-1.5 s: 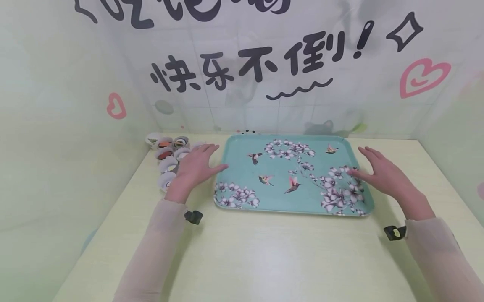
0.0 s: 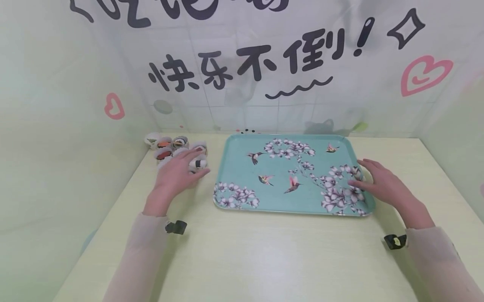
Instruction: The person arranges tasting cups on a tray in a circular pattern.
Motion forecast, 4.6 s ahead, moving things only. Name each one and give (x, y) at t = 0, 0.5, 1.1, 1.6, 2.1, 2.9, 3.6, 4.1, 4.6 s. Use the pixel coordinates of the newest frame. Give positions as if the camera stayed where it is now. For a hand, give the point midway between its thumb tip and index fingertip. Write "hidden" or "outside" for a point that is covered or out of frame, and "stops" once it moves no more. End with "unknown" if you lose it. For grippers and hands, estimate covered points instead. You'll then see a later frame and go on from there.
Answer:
left hand: (198, 160) (190, 162) (172, 163) (162, 164) (155, 169) (153, 175) (153, 177) (156, 177) (158, 182)

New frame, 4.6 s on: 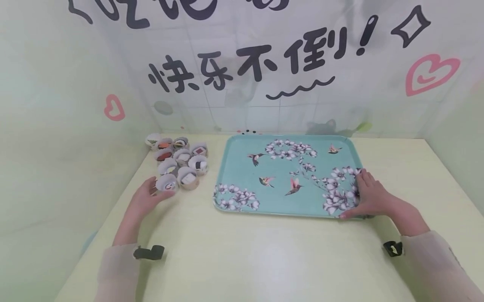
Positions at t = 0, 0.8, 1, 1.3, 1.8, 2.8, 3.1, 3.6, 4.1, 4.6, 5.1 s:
small tasting cup with white swirl-patterned sample: (167, 185) (167, 185) (167, 184) (166, 185) (164, 181) (176, 169) (186, 163) (202, 159) (219, 154) (236, 148) (256, 140)
left hand: (158, 183) (160, 185) (160, 185) (159, 185) (157, 180) (170, 167) (180, 162) (195, 157) (213, 154) (229, 148) (249, 141)

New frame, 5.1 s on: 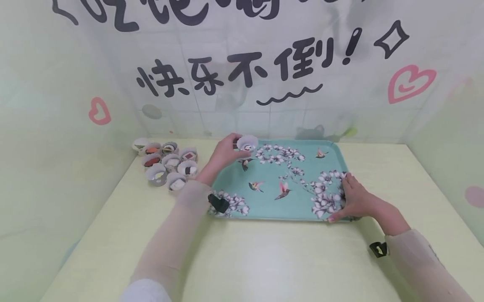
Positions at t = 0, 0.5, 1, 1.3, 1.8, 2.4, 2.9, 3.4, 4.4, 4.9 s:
small tasting cup with white swirl-patterned sample: (247, 145) (262, 142) (269, 140) (271, 142) (273, 145) stops
left hand: (240, 146) (254, 142) (262, 141) (263, 142) (264, 146) (261, 144) (256, 142) (253, 144) (250, 151) (240, 151)

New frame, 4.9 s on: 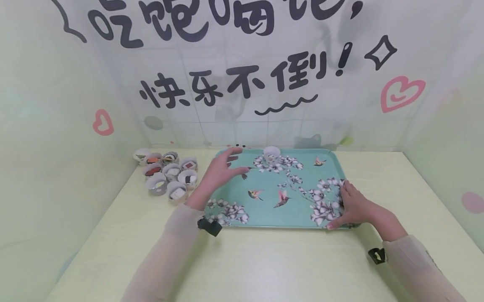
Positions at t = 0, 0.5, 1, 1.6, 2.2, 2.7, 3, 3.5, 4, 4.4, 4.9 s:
small tasting cup with white block sample: (177, 193) (177, 193) (177, 193) (177, 193) (177, 193) (177, 193) (177, 193) (177, 193) (177, 192) (174, 193) (175, 182)
left hand: (239, 158) (228, 158) (205, 163) (176, 175) (160, 187) (161, 193) (164, 193) (167, 194) (170, 194) (167, 194) (169, 184)

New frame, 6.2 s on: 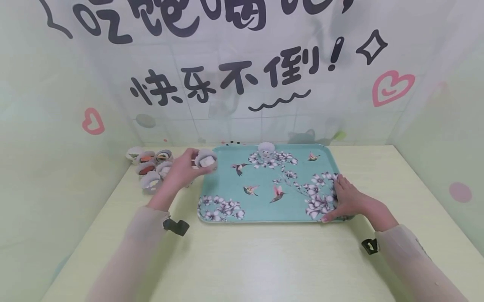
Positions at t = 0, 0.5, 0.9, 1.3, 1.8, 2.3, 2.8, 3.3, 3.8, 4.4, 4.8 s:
small tasting cup with white block sample: (206, 161) (223, 156) (237, 155) (249, 155) (265, 159) (273, 162) (277, 159) stops
left hand: (200, 161) (217, 157) (231, 155) (242, 155) (258, 159) (266, 162) (268, 160) (265, 156) (263, 152) (256, 149) (249, 149)

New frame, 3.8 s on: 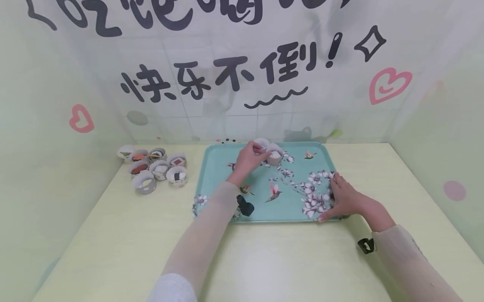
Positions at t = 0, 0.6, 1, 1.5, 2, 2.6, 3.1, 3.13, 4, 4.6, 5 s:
left hand: (259, 151) (252, 147) (245, 148) (236, 152) (219, 157) (193, 161) (167, 165) (165, 165) (131, 174) (134, 181) (136, 182)

